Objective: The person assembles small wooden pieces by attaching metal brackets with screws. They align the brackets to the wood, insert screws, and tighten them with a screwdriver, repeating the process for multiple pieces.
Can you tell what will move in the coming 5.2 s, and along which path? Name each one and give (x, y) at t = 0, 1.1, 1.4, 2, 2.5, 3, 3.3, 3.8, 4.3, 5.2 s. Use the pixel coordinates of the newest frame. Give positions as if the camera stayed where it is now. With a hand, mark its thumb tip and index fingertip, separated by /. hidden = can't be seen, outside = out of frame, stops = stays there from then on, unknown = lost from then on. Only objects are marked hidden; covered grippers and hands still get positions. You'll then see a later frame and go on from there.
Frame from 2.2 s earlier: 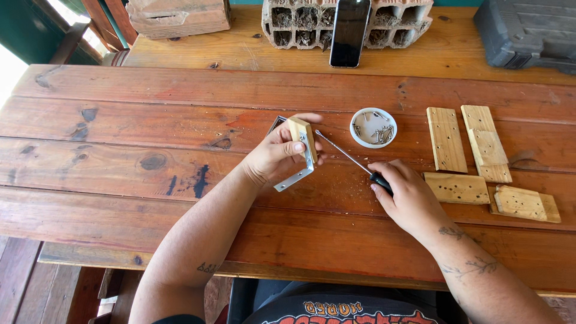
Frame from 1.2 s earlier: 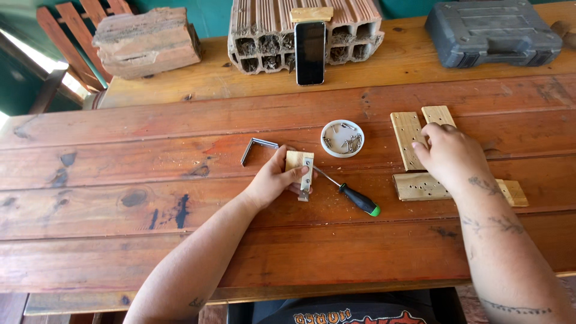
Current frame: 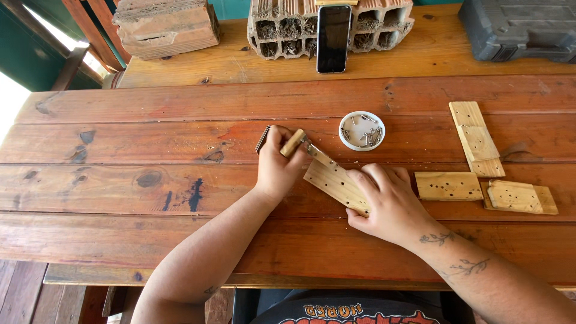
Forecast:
small wooden block with metal bracket: (293, 143) (304, 155) (303, 155) (324, 178) (344, 219) (336, 200) (348, 200) (345, 210) (351, 210) (352, 209)
long wooden plank with drilled holes: (340, 184) (354, 182) (357, 177) (361, 161) (348, 180) (345, 133) (339, 131) (346, 133) stops
left hand: (305, 145)/(291, 139) (314, 152)/(305, 148) (313, 152)/(303, 148) (322, 197)/(316, 137) (343, 186)/(348, 183) (332, 162)/(337, 163) (336, 161)/(342, 167) (340, 168)/(349, 172) (336, 174)/(348, 172) (338, 179)/(347, 174)
right hand: (351, 209)/(348, 173) (353, 171)/(350, 160) (354, 162)/(352, 156) (360, 149)/(369, 149) (339, 171)/(344, 166) (347, 143)/(356, 114) (335, 158)/(341, 122) (341, 163)/(354, 113) (341, 164)/(353, 114) (339, 164)/(350, 118)

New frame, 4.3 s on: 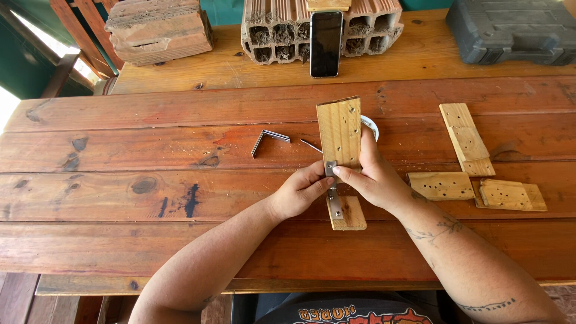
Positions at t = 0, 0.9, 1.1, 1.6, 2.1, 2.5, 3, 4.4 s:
small wooden block with metal bracket: (347, 213) (349, 212) (347, 212) (348, 212) (348, 214) (345, 213) (345, 215) (324, 196)
long wooden plank with drilled holes: (340, 137) (339, 137) (338, 138) (336, 139) (337, 139) (338, 138) (334, 141) (313, 128)
left hand: (333, 178)/(344, 176) (334, 182)/(343, 177) (332, 182)/(342, 179) (332, 179)/(343, 178) (333, 181)/(342, 180) (333, 176)/(342, 180) (336, 170)/(335, 184) (323, 156)/(323, 162)
right hand: (337, 167)/(348, 119) (335, 168)/(344, 122) (335, 168)/(345, 122) (334, 170)/(342, 124) (336, 168)/(342, 124) (337, 165)/(342, 121) (336, 168)/(339, 127) (330, 179)/(342, 138)

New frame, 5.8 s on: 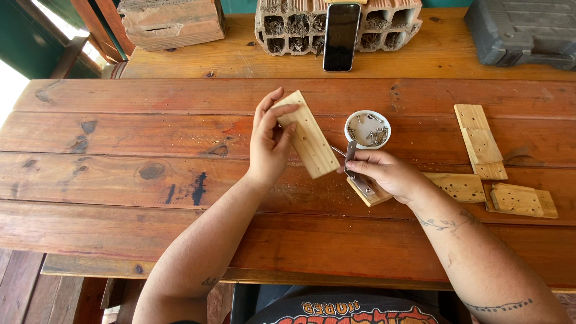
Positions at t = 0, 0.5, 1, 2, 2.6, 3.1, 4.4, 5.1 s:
small wooden block with metal bracket: (368, 189) (355, 185) (379, 166) (357, 191) (366, 175) (349, 200) stops
long wooden plank with drilled holes: (306, 135) (311, 134) (330, 123) (337, 125) (326, 119) (331, 131) (341, 133) (341, 134)
left hand: (290, 124)/(295, 107) (290, 127)/(276, 108) (311, 141)/(320, 124) (317, 137)/(318, 122) (301, 149)/(306, 103) (321, 143)/(333, 136) (337, 161)/(343, 154) (338, 162)/(343, 156)
right hand: (353, 165)/(340, 163) (345, 157)/(338, 148) (374, 140)/(382, 123) (344, 167)/(339, 160) (359, 146)/(353, 150) (333, 170)/(331, 167) (331, 172)/(328, 156) (330, 172)/(328, 157)

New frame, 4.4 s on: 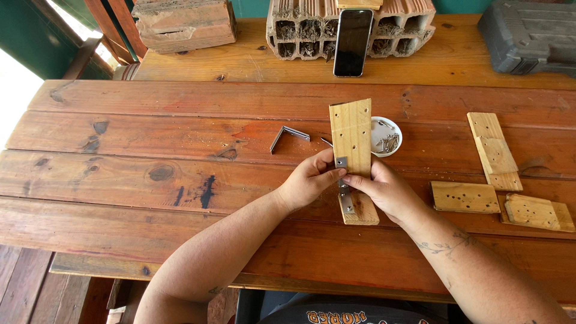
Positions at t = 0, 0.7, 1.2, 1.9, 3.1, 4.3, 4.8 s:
small wooden block with metal bracket: (358, 209) (358, 209) (357, 209) (352, 209) (349, 204) (354, 198) (350, 195)
small metal screw: hidden hidden hidden hidden (377, 114) (339, 160) (337, 159)
left hand: (347, 168)/(354, 161) (348, 169)/(354, 163) (347, 168)/(354, 162) (345, 167)/(353, 144) (342, 166)/(349, 153) (337, 167)/(339, 154) (335, 164)/(340, 142)
right hand: (340, 178)/(338, 163) (339, 179)/(337, 163) (340, 173)/(337, 166) (342, 177)/(341, 162) (378, 122)/(375, 115) (345, 163)/(346, 162) (337, 163)/(342, 153)

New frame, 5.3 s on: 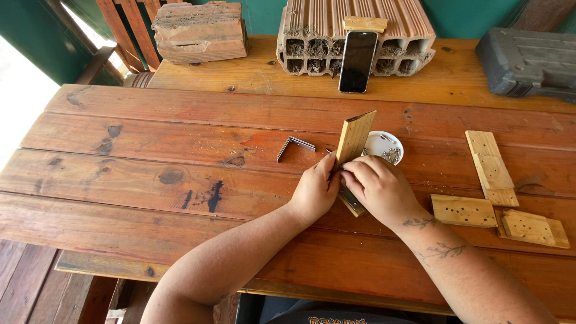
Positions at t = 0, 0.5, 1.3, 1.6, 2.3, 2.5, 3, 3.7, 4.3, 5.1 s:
small wooden block with metal bracket: (353, 203) (350, 200) (349, 202) (353, 199) (338, 180) (338, 182) (341, 185) (341, 186) (338, 185) (350, 182)
screwdriver with black and green handle: (329, 151) (329, 151) (329, 151) (329, 151) (402, 216) (400, 215) (401, 213) (400, 213) (398, 215) (409, 218)
long wooden plank with drilled holes: (355, 140) (349, 136) (355, 139) (343, 141) (331, 131) (335, 130) (340, 134) (339, 133) (342, 134) (356, 133)
small metal screw: (341, 169) (339, 165) (336, 163) (335, 162) (323, 150) (323, 154) (329, 156) (329, 157) (329, 159) (342, 158)
left hand: (340, 172)/(344, 153) (336, 172)/(338, 152) (338, 171)/(341, 150) (338, 166)/(340, 146) (317, 157)/(324, 140) (319, 159)/(324, 149) (323, 163)/(328, 139) (323, 162)/(327, 139) (323, 162)/(326, 140) (335, 160)/(340, 140)
right hand: (346, 172)/(345, 169) (340, 173)/(342, 164) (339, 171)/(348, 169) (366, 170)/(378, 161) (420, 236)/(423, 222) (412, 235)/(422, 221) (412, 231)/(420, 217) (413, 230)/(420, 217) (409, 236)/(419, 223) (424, 233)/(425, 227)

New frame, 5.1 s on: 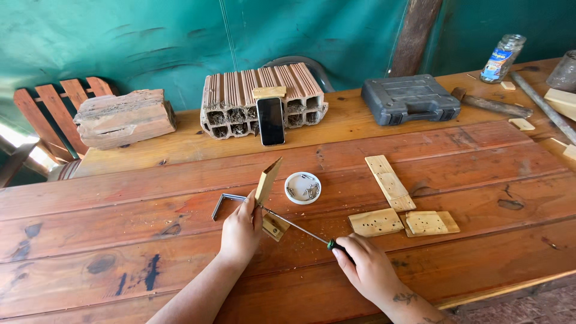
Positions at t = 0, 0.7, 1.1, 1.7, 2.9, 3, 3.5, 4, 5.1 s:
small wooden block with metal bracket: (275, 226) (281, 228) (273, 225) (277, 231) (273, 232) (272, 232) (271, 228) (266, 227) (261, 226)
screwdriver with black and green handle: (327, 242) (328, 241) (326, 241) (324, 249) (324, 245) (320, 246) (310, 242) (314, 249) (311, 251)
small metal screw: (262, 207) (263, 206) (262, 206) (264, 208) (262, 209) (261, 209) (258, 204) (255, 205) (251, 203)
left hand: (257, 210)/(257, 192) (258, 212)/(262, 202) (256, 210)/(257, 191) (259, 213)/(260, 194) (258, 212)/(257, 200) (256, 212)/(257, 200) (254, 208)/(253, 195) (250, 208)/(250, 190) (247, 208)/(246, 188)
right hand: (336, 251)/(336, 245) (332, 254)/(337, 233) (333, 252)/(333, 240) (327, 268)/(329, 243) (334, 252)/(332, 238) (328, 254)/(325, 242) (321, 256)/(313, 244) (324, 255)/(314, 248) (313, 267)/(314, 246)

